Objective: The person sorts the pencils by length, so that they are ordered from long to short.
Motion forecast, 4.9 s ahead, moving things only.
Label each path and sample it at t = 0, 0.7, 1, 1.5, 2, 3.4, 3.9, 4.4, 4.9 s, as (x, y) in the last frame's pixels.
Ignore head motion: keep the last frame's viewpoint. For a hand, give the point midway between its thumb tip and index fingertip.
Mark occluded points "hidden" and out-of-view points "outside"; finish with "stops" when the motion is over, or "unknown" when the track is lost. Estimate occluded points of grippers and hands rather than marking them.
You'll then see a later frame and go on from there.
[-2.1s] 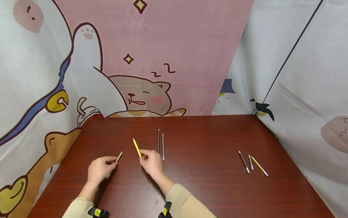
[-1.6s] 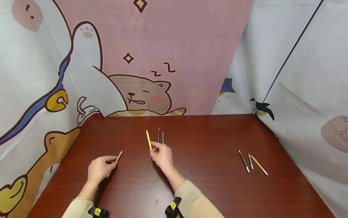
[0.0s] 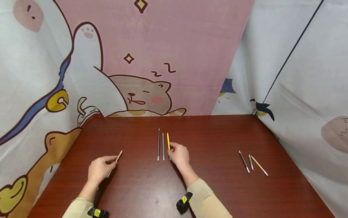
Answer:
thin tan pencil: (115, 163) (118, 163) (122, 161) (130, 157) (140, 154) (167, 149) (172, 148) (173, 146) (174, 146)
left hand: (120, 161) (123, 160) (126, 158) (134, 153) (144, 150) (170, 145) (175, 144) (177, 143) (178, 143)
right hand: (173, 147) (172, 148) (172, 149) (172, 149) (173, 149) (190, 147) (196, 147) (198, 146) (199, 147)

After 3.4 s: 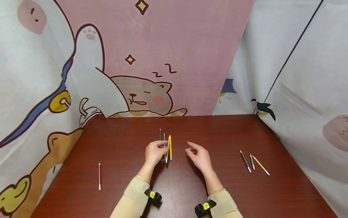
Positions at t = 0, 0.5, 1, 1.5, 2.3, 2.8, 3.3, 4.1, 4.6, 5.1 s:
thin tan pencil: (168, 149) (173, 148) (175, 146) (176, 146) (178, 149) stops
left hand: (172, 145) (177, 144) (178, 143) (180, 143) (182, 144) (183, 146) (181, 145) (181, 145) (181, 145) (177, 143)
right hand: (191, 147) (197, 147) (199, 146) (200, 147) (200, 146) (201, 146) (203, 146) (226, 145) (237, 147) (241, 149)

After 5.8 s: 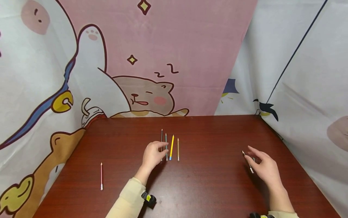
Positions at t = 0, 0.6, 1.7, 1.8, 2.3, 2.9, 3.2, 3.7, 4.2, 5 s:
left hand: (171, 147) (176, 152) (177, 155) (177, 155) (178, 155) (177, 152) (171, 151) (157, 154) (141, 153) (120, 158)
right hand: (252, 152) (265, 156) (273, 159) (273, 159) (273, 160) (270, 162) (269, 163) (268, 164) stops

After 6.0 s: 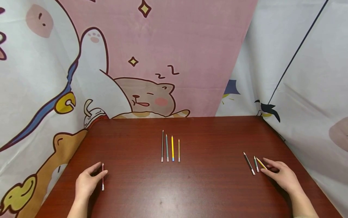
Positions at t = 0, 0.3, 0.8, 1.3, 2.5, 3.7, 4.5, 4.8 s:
red pencil with white eraser: (103, 177) (103, 177) (102, 177) (101, 176) (103, 174) (137, 164) (159, 159) (166, 157)
pale yellow pencil with white eraser: (265, 167) (265, 167) (265, 166) (265, 166) (268, 164) (268, 163) (258, 160) (250, 158)
left hand: (106, 168) (107, 169) (108, 169) (109, 169) (108, 166) (143, 157) (164, 152) (171, 150)
right hand: (267, 165) (267, 166) (267, 165) (267, 165) (272, 160) (273, 160) (262, 157) (254, 155)

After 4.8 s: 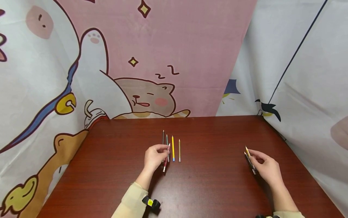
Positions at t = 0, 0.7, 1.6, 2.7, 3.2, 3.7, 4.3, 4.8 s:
red pencil with white eraser: (166, 157) (180, 155) (184, 151) (186, 151) stops
pale yellow pencil with white eraser: (251, 158) (232, 155) (219, 156) (219, 155) (219, 156) (218, 156) (218, 156) (212, 155)
left hand: (172, 150) (184, 147) (188, 144) (190, 145) (190, 145) (183, 145) (188, 153) (191, 160)
right hand: (255, 155) (235, 152) (222, 153) (222, 152) (223, 153) (222, 153) (222, 153) (216, 152)

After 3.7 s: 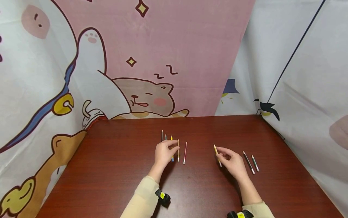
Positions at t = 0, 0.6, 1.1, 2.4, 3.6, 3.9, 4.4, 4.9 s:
pale yellow pencil with white eraser: (217, 156) (217, 156) (211, 155) (202, 154) (194, 152) (193, 152) (193, 152) (196, 152)
left hand: (182, 145) (187, 153) (190, 160) (190, 158) (173, 149) (172, 149) (168, 149) (167, 148)
right hand: (221, 153) (221, 153) (215, 152) (205, 151) (197, 149) (197, 149) (196, 149) (199, 150)

